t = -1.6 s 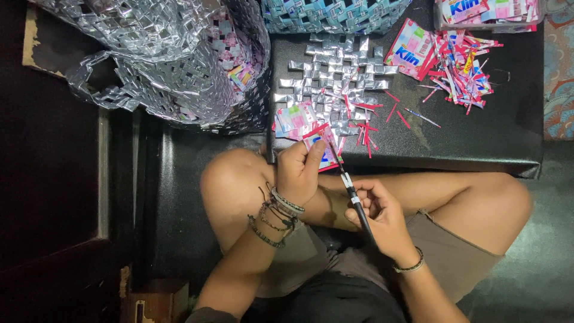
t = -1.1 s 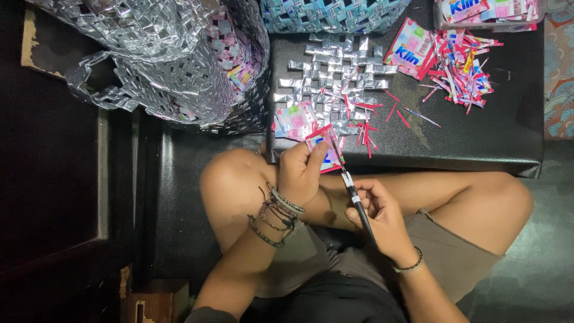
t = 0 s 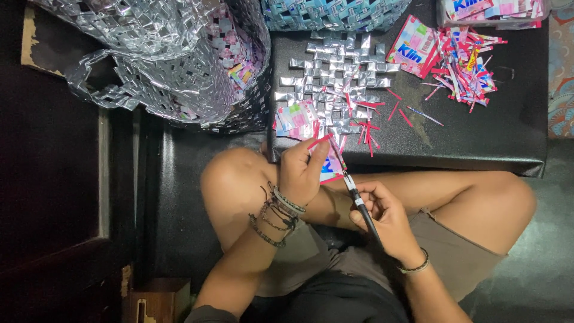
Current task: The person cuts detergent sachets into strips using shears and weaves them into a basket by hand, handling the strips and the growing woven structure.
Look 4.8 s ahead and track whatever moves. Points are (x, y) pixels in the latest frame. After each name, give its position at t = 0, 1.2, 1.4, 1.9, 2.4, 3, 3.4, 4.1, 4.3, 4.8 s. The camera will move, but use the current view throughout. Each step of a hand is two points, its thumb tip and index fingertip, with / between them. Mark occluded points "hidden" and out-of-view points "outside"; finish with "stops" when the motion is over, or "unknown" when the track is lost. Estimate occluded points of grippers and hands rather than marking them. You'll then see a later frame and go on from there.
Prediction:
black and white scissors: (353, 192) (353, 188) (375, 175) (418, 135) (414, 121) (421, 119) stops
pink Klin detergent sachet: (327, 160) (326, 158) (323, 155) (322, 156) (329, 157) (337, 155) stops
left hand: (326, 139)/(324, 172) (323, 138)/(319, 170) (317, 132)/(318, 160) (312, 138)/(332, 149) (336, 158)/(337, 146) (341, 154)/(321, 179) (342, 148)/(320, 174) stops
right hand: (350, 213)/(354, 189) (345, 203)/(352, 182) (361, 187)/(376, 167) (424, 161)/(439, 140) (414, 152)/(430, 128) (347, 162)/(346, 166) (345, 163)/(352, 155) stops

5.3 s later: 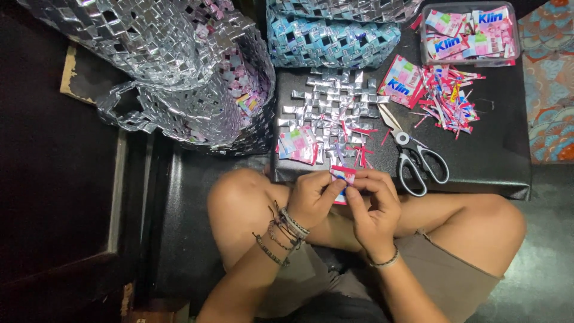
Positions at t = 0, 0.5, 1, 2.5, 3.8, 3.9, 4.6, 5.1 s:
black and white scissors: (410, 147) (410, 147) (410, 147) (410, 147) (407, 145) (409, 144) (414, 160) (393, 201)
pink Klin detergent sachet: (342, 184) (348, 187) (358, 190) (348, 182) (326, 174) (327, 174) (333, 177) (337, 184)
left hand: (344, 176)/(325, 201) (344, 179)/(324, 203) (349, 187)/(333, 206) (337, 183)/(336, 188) (330, 168)/(321, 186) (333, 169)/(326, 189) (341, 176)/(335, 186) (342, 186)/(348, 185)
right hand: (347, 187)/(351, 185) (357, 185)/(352, 198) (372, 189)/(365, 202) (344, 188)/(341, 202) (403, 176)/(413, 159) (405, 176)/(415, 157) (427, 198)/(431, 166) (394, 229)/(387, 191)

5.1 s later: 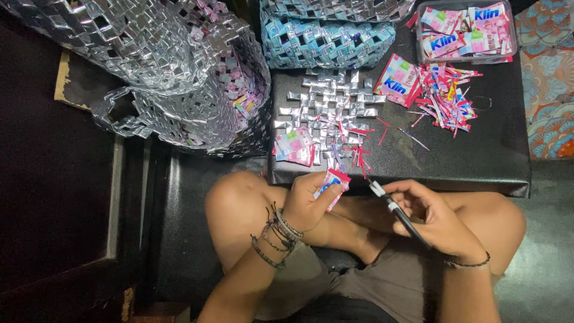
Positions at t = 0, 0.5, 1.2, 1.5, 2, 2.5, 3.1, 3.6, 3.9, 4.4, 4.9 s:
black and white scissors: (389, 203) (382, 208) (383, 210) (385, 210) (383, 209) (409, 165) (410, 155) stops
pink Klin detergent sachet: (333, 187) (335, 191) (336, 191) (336, 192) (335, 191) (335, 189) (338, 181) (356, 190) (351, 186) (337, 184) (341, 181)
left hand: (338, 189)/(344, 187) (341, 193)/(345, 194) (343, 195)/(349, 194) (342, 195)/(347, 195) (341, 194)/(347, 193) (342, 191)/(346, 191) (336, 183)/(336, 190) (349, 189)/(352, 202) (341, 195)/(361, 184) (341, 187)/(349, 186) (340, 188)/(349, 187)
right hand: (392, 230)/(384, 193) (389, 240)/(379, 204) (391, 239)/(381, 205) (391, 236)/(382, 208) (388, 234)/(379, 207) (407, 192)/(425, 164) (396, 182)/(402, 164) (366, 189)/(357, 188) (360, 195)/(357, 203) (388, 194)/(385, 180) (422, 185)/(432, 155)

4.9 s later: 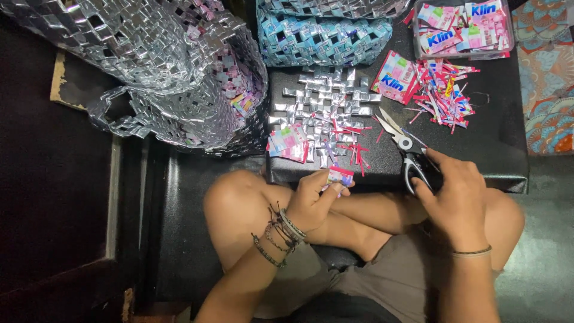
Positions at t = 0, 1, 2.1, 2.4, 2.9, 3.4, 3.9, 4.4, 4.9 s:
black and white scissors: (410, 150) (389, 206) (389, 209) (389, 209) (389, 207) (411, 185) (423, 158) stops
pink Klin detergent sachet: (339, 179) (340, 186) (341, 189) (342, 189) (343, 188) (339, 185) (324, 175) (322, 171) (328, 179)
left hand: (338, 186)/(347, 185) (343, 192)/(349, 192) (345, 196)/(340, 201) (346, 196)/(340, 200) (345, 196)/(349, 195) (341, 190)/(346, 191) (332, 181)/(334, 174) (331, 181)/(331, 170) (341, 198)/(339, 171)
right hand: (420, 182)/(429, 152) (397, 236)/(389, 203) (396, 237)/(387, 205) (395, 233)/(388, 205) (396, 232)/(389, 205) (408, 208)/(414, 176) (433, 185)/(445, 159) (433, 179)/(441, 151) (375, 192)/(374, 175)

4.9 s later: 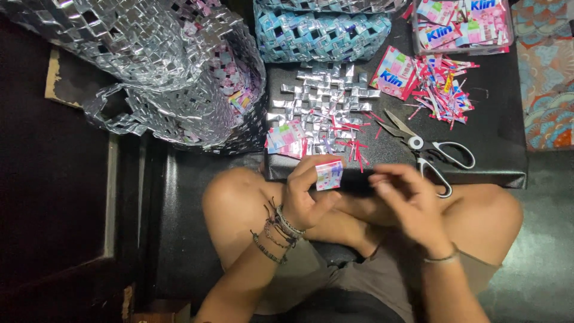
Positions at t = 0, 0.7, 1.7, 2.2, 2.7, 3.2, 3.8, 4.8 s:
pink Klin detergent sachet: (329, 175) (335, 177) (347, 161) (347, 162) (345, 164) (342, 166) (269, 146) (267, 146)
pink detergent sachet with barcode: (285, 138) (285, 138) (292, 136) (292, 137) (295, 136) (284, 141) (236, 134) (247, 137)
left hand: (343, 195)/(341, 167) (348, 205)/(339, 164) (291, 146)/(288, 123) (287, 141)/(292, 121) (288, 140)/(292, 117) (288, 139)/(283, 120) (242, 136)/(244, 139) (250, 137)/(252, 139)
right hand: (377, 189)/(375, 171) (349, 185)/(347, 178) (352, 176)/(345, 179) (350, 179)/(345, 179) (347, 180)/(343, 180) (347, 176)/(343, 177) (303, 145)/(289, 132) (276, 163)/(274, 137)

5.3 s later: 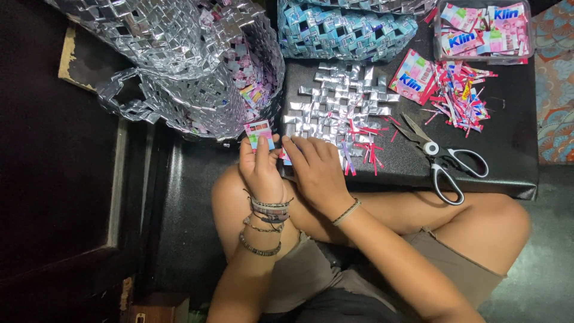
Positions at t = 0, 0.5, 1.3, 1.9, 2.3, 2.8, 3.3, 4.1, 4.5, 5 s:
pink Klin detergent sachet: (286, 155) (312, 105) (347, 93) stops
pink detergent sachet with barcode: (259, 134) (259, 131) (312, 146) (321, 145) (323, 146) (322, 150) (322, 153) (322, 147) (323, 148) (342, 170)
small bunch of red trimmings: (367, 145) (369, 141) (372, 134) (374, 138) (375, 140) (376, 143) (376, 143) (378, 148) hidden hidden
left hand: (261, 135)/(262, 134) (261, 132)/(263, 132) (310, 143)/(317, 142) (318, 149)/(324, 144) (317, 148)/(324, 142) (328, 152)/(333, 150) (325, 152)/(326, 152) (316, 148)/(321, 146) (318, 148)/(320, 147) (336, 172)/(335, 173)
right hand: (290, 156)/(280, 135) (323, 100)/(304, 82) (344, 162)/(353, 142) (349, 138)/(340, 128) (363, 142)/(356, 131) (397, 153)/(410, 125) (418, 154)/(428, 129) (369, 157)/(376, 131) (355, 168)/(362, 143) (355, 156)/(355, 140)

